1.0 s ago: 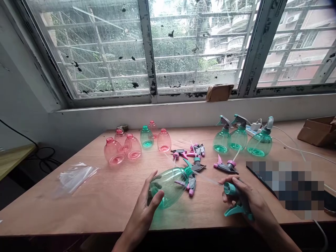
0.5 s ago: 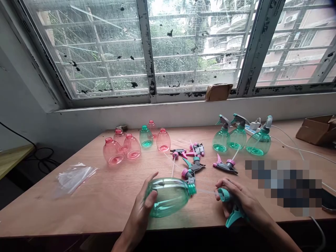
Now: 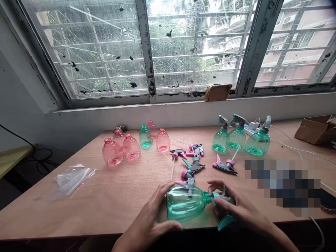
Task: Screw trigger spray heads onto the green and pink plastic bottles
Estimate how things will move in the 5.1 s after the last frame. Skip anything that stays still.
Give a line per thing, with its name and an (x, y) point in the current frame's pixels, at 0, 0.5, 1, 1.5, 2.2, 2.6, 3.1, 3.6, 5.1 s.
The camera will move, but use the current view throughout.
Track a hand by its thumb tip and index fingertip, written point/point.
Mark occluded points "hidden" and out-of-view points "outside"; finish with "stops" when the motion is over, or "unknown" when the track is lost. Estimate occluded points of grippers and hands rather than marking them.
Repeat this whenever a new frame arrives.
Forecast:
translucent green plastic bottle: (186, 203) (184, 200) (181, 201) (178, 201) (180, 202) (187, 206) stops
teal and grey trigger spray head: (224, 206) (219, 199) (218, 204) (217, 203) (224, 200) (234, 207) (233, 207) (232, 205) (235, 211)
left hand: (183, 228)/(178, 184) (177, 216)/(172, 181) (168, 204)/(168, 181) (161, 192)/(169, 180) (169, 204)/(168, 181) (175, 211)/(172, 183) (179, 222)/(173, 183) (176, 218)/(174, 182) (173, 209)/(174, 184)
right hand: (213, 195)/(207, 185) (220, 191)/(214, 196) (222, 206)/(208, 192) (235, 207)/(216, 205) (216, 199)/(206, 192) (216, 214)/(211, 200) (216, 214)/(210, 201) (216, 211)/(210, 205) (213, 215)/(209, 205)

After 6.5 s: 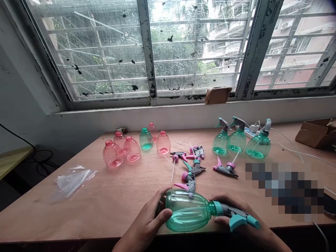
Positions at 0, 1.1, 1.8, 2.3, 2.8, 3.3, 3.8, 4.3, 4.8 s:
teal and grey trigger spray head: (236, 215) (238, 215) (240, 219) (239, 215) (236, 211) (234, 210) (234, 209) (235, 206) (234, 199)
left hand: (173, 207)/(177, 188) (176, 219)/(176, 188) (176, 221)/(176, 188) (177, 220)/(179, 189) (175, 217)/(176, 188) (178, 221)/(178, 188) (180, 228)/(177, 188) (176, 231)/(178, 188) (176, 228)/(176, 186)
right hand: (213, 216)/(209, 205) (215, 220)/(211, 209) (220, 227)/(217, 218) (218, 224)/(215, 217) (218, 223)/(211, 209) (214, 217)/(209, 208) (214, 213)/(209, 204) (215, 213)/(212, 205) (220, 207)/(214, 199)

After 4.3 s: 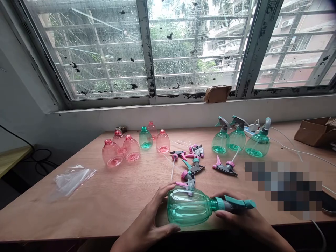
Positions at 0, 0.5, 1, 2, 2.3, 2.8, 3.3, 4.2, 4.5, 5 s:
teal and grey trigger spray head: (235, 204) (233, 198) (235, 203) (235, 205) (235, 205) (235, 204) (235, 204) (240, 210) stops
left hand: (175, 230)/(178, 187) (175, 226)/(176, 185) (176, 230)/(177, 186) (177, 230)/(178, 187) (183, 235)/(180, 189) (180, 235)/(180, 189) (179, 233)/(179, 188) stops
right hand: (214, 211)/(211, 203) (219, 205)/(214, 198) (220, 214)/(215, 204) (216, 212)/(211, 201) (215, 210)/(210, 199) (215, 211)/(211, 200) (215, 211)/(211, 201) (218, 216)/(214, 205) (221, 216)/(214, 205) (218, 216)/(213, 208)

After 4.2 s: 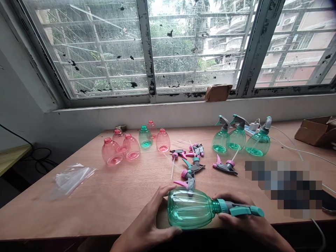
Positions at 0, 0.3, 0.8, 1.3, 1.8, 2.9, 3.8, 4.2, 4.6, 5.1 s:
teal and grey trigger spray head: (240, 209) (242, 212) (240, 212) (238, 205) (237, 202) (235, 200) (236, 203) stops
left hand: (178, 234)/(180, 189) (178, 233)/(180, 188) (178, 231)/(181, 187) (179, 237)/(177, 184) (177, 220)/(175, 184) (180, 242)/(177, 184) (182, 236)/(178, 183) (180, 231)/(177, 183) (179, 230)/(176, 184) (177, 235)/(177, 184)
right hand: (218, 215)/(214, 204) (221, 215)/(214, 204) (218, 215)/(213, 207) (216, 209)/(214, 203) (216, 208)/(214, 204) (217, 206)/(213, 200) (216, 208)/(213, 203) (216, 210)/(214, 204) (216, 209)/(213, 205) (217, 207)/(214, 205)

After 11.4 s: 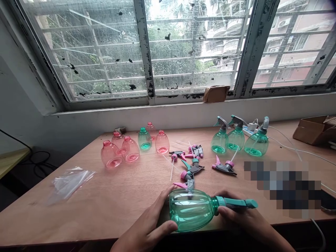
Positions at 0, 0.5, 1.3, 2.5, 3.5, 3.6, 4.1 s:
left hand: (176, 223)/(176, 186) (178, 244)/(176, 187) (176, 225)/(173, 186) (175, 238)/(175, 185) (178, 232)/(176, 187) (178, 233)/(175, 187) unknown

